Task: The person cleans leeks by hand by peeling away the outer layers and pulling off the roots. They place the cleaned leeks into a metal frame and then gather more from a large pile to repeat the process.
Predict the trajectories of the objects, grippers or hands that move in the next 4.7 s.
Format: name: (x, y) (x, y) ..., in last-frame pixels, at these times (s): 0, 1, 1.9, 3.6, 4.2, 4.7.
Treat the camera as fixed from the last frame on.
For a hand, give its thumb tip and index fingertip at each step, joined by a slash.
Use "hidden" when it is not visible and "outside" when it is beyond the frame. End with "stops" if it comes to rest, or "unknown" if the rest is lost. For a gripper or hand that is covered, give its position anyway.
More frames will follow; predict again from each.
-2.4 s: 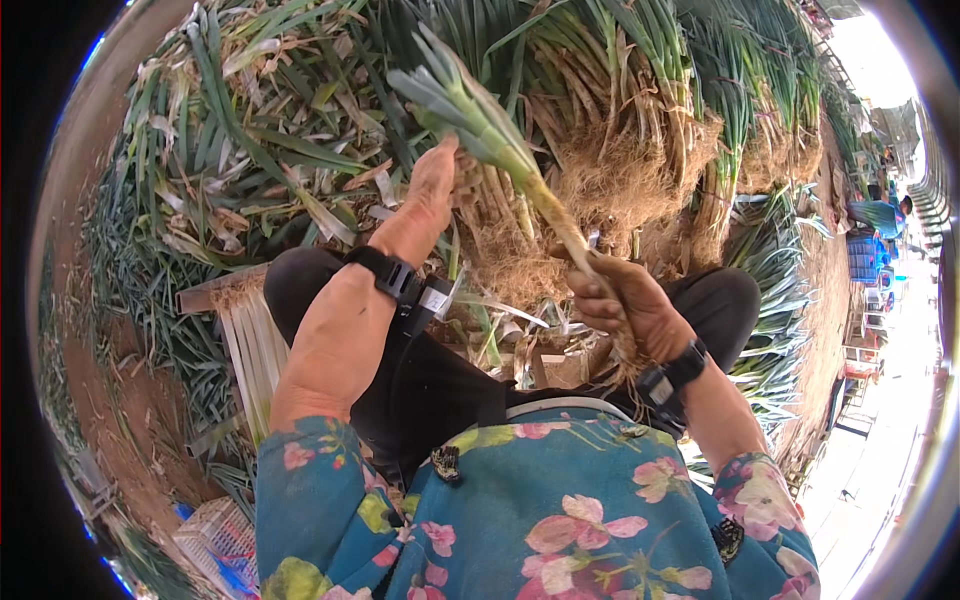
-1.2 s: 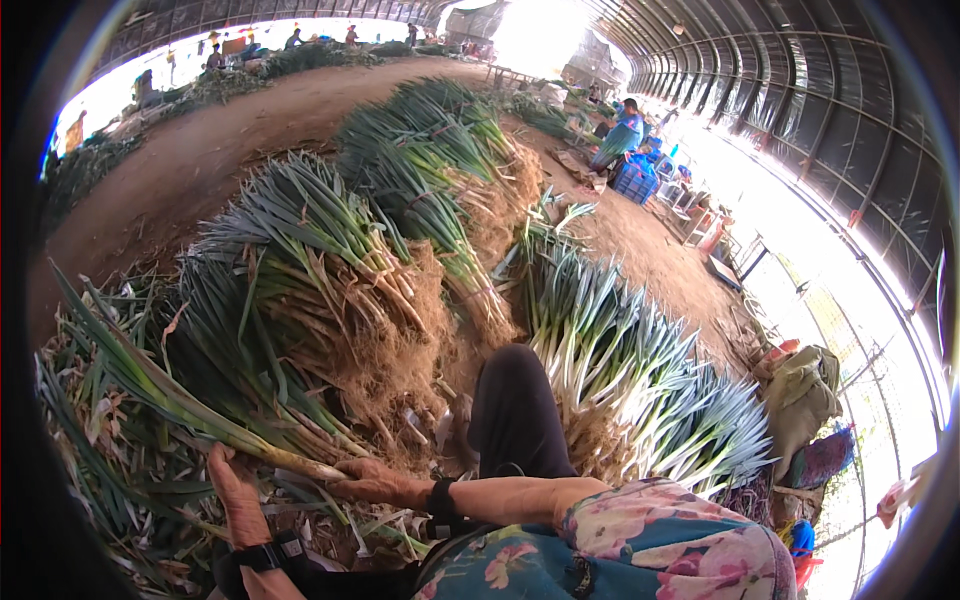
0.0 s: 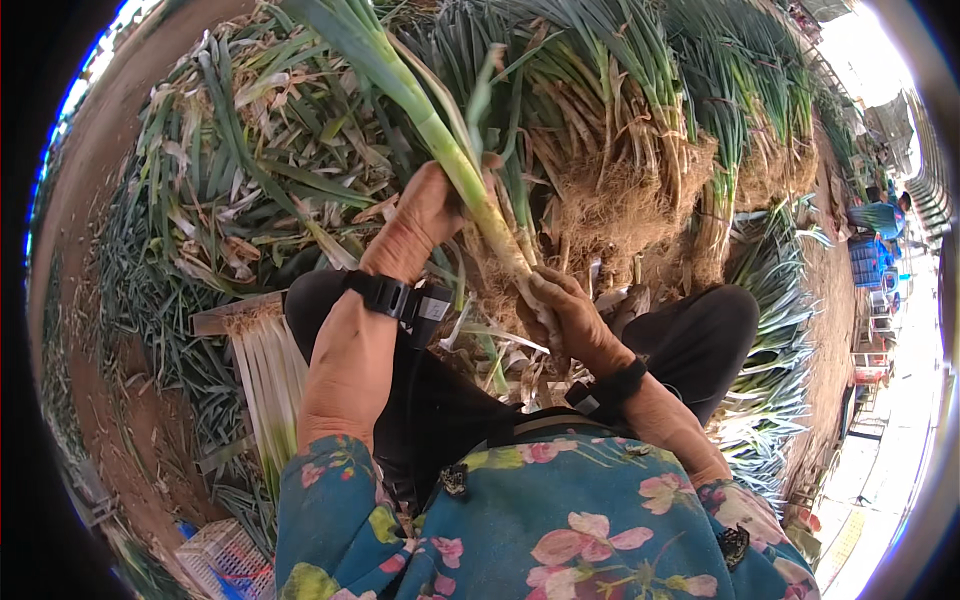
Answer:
leek: (468, 183) (431, 181) (388, 178) (479, 212) (477, 206) (482, 191)
left hand: (467, 153)/(488, 162) (401, 134)/(432, 128) (349, 126)/(376, 120) (486, 181)/(488, 170) (479, 189)/(479, 173) (468, 164)/(473, 149)
right hand: (533, 282)/(517, 290) (492, 269)/(503, 244) (502, 226)/(488, 234) (500, 210)/(495, 194) (492, 225)/(480, 223) (496, 208)/(477, 207)

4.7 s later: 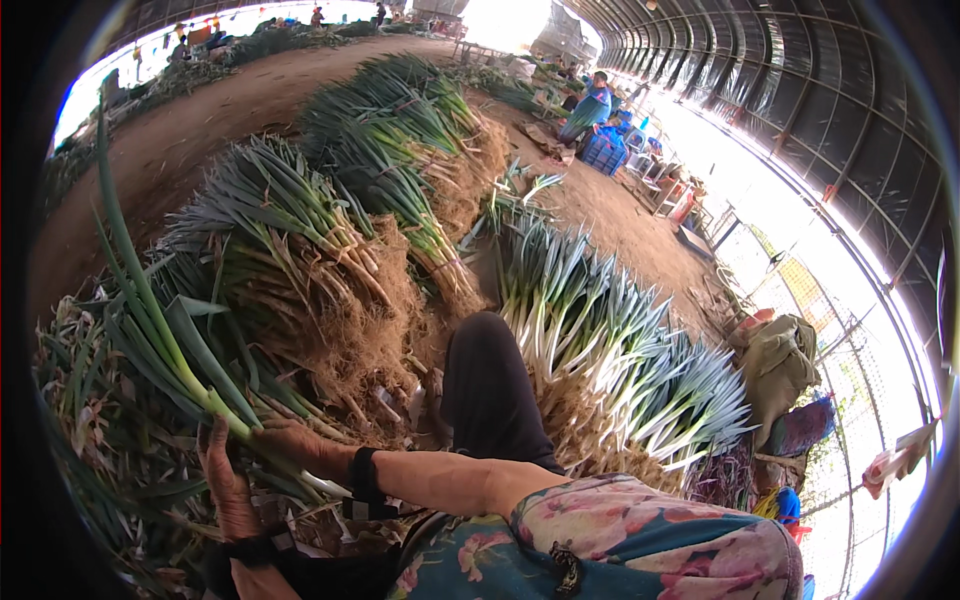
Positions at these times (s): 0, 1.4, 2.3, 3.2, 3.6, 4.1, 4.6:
leek: (240, 427) (261, 427) (235, 430) (251, 442) (258, 454) (232, 460) (185, 481)
peeled leek skin: hidden hidden hidden hidden hidden (299, 473) (391, 447)
left hand: (216, 418)/(215, 401) (247, 419)/(241, 398) (208, 404)/(212, 404) (238, 406)/(233, 410) (238, 408)/(233, 416) (180, 421)/(192, 433) (130, 453)/(141, 462)
right hand: (254, 433)/(247, 440) (277, 434)/(282, 445) (287, 426)/(288, 428) (282, 469)/(286, 462) (308, 482)/(306, 472) (315, 470)/(310, 461) (435, 418)/(432, 410)

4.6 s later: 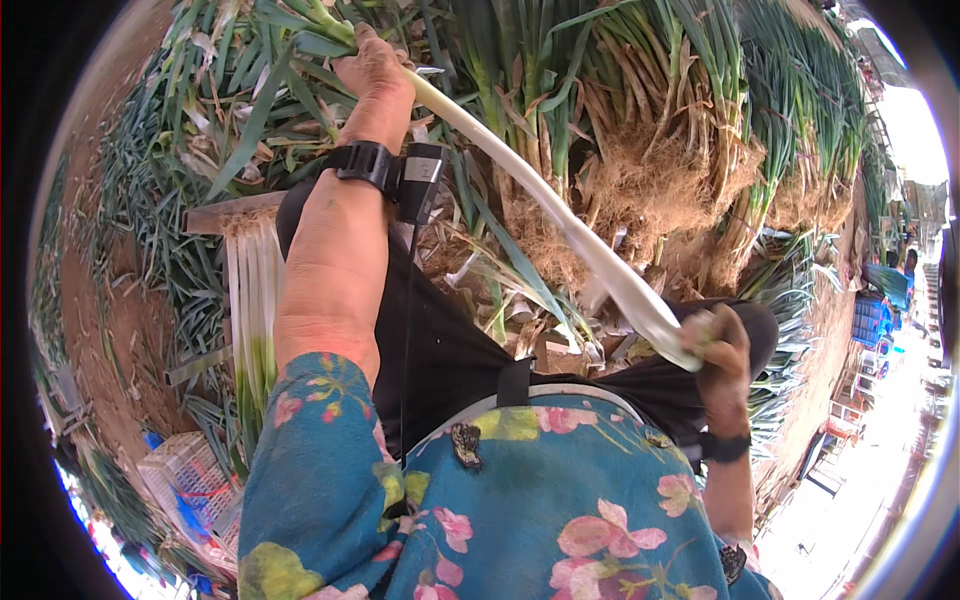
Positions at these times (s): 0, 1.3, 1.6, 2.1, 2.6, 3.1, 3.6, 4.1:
leek: (427, 93) (498, 125) (488, 133) (491, 150) (490, 177) (462, 132) (461, 136) (482, 126)
peeled leek skin: (645, 307) (604, 196) (591, 300) hidden hidden hidden hidden hidden
left hand: (371, 24)/(371, 42) (473, 33)/(500, 54) (459, 33)/(476, 37) (464, 55)/(462, 59) (479, 68)/(475, 76) (402, 42)/(415, 46) (410, 45)/(418, 49) (449, 50)/(461, 60)
right hand: (710, 344)/(710, 334) (665, 158)/(643, 163) (612, 273)/(612, 261) (525, 241)/(535, 231) (514, 268)/(524, 264) (651, 244)/(642, 231) (564, 269)/(566, 248) (568, 254)/(554, 246)

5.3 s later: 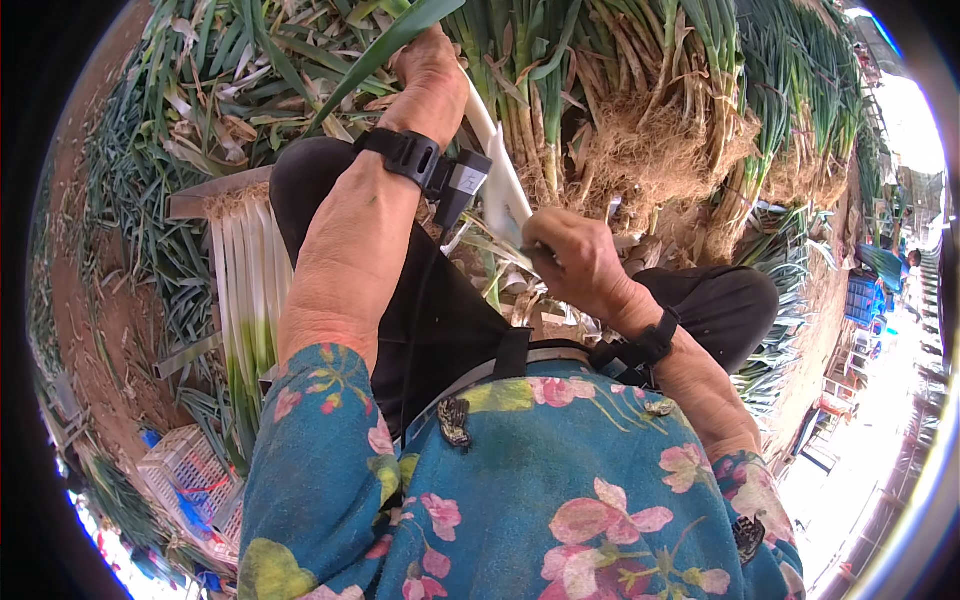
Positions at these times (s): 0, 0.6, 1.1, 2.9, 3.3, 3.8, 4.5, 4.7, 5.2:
leek: (474, 105) (442, 94) (507, 77) (146, 359) (242, 376) (249, 346) hidden hidden hidden
left hand: (433, 13)/(434, 26) (356, 13)/(368, 19) (461, 40)/(480, 47) (149, 381)/(134, 379) (263, 398)/(247, 389) (265, 359)/(249, 353) (251, 74)/(253, 53) (470, 9)/(473, 5) (460, 9)/(469, 9)
right hand: (533, 251)/(536, 241) (630, 273)/(629, 265) (656, 184)/(611, 165) (793, 213)/(787, 198) (796, 216)/(787, 200) (799, 222)/(791, 208) (656, 145)/(645, 143) (562, 166)/(556, 171) (491, 158)/(497, 152)

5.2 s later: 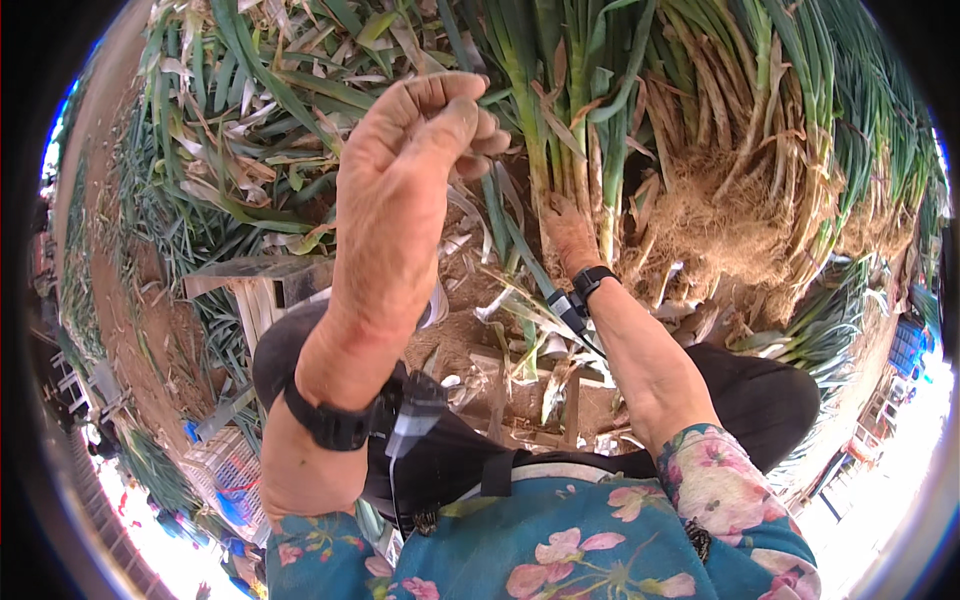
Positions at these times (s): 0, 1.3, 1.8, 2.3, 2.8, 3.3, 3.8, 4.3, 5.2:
leek: (552, 142) (562, 114) (549, 168) (573, 155) (547, 108) (596, 193) (688, 333) (801, 540) (822, 418)
left hand: (460, 103)/(481, 89) (416, 94)/(441, 79) (553, 151)/(540, 161) (559, 152)/(552, 143) (541, 114)/(518, 132) (608, 210)/(578, 206) (611, 178)/(615, 220) (739, 211)/(741, 210) (715, 154)/(725, 150)
right hand: (540, 210)/(548, 196) (599, 157)/(587, 172) (589, 247)/(550, 252) (607, 295)/(603, 259) (706, 326)/(699, 309) (604, 253)/(580, 256) (734, 447)/(689, 424) (750, 526)/(711, 493) (684, 420)/(674, 397)

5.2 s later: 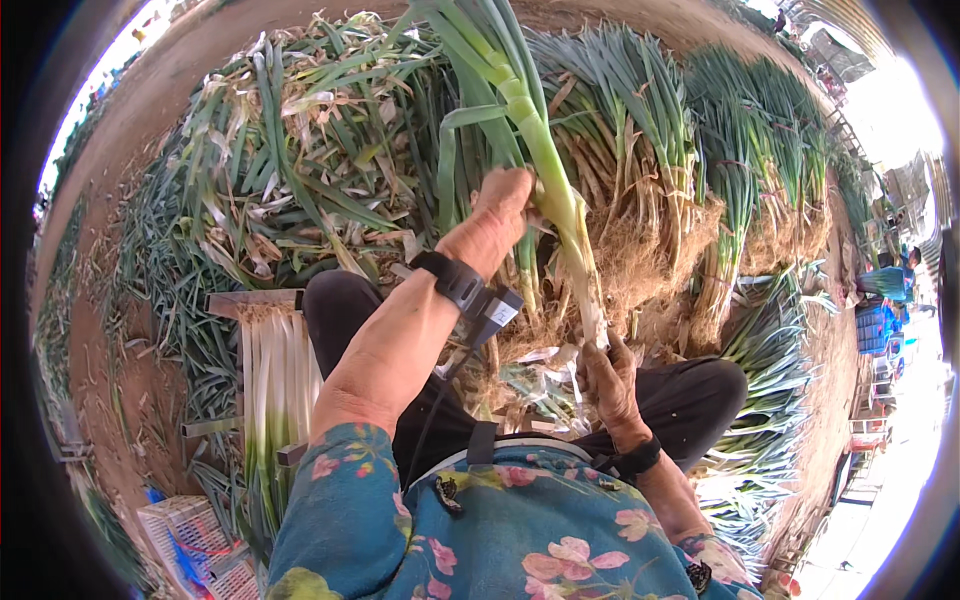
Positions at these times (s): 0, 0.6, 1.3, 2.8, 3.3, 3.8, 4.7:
leek: (555, 187) (526, 180) (460, 208) (399, 200) (380, 206) (435, 217) (465, 222)
left hand: (539, 177)/(546, 174) (548, 405)/(556, 387) (434, 148)/(444, 157) (321, 151)/(329, 160) (282, 167)/(302, 172) (404, 171)/(424, 170) (456, 187)/(465, 185)
right hand: (587, 344)/(579, 341) (580, 283)/(556, 295) (509, 277)/(516, 274) (528, 327)/(525, 333) (642, 284)/(639, 291) (480, 277)/(487, 257) (471, 199)/(466, 201)

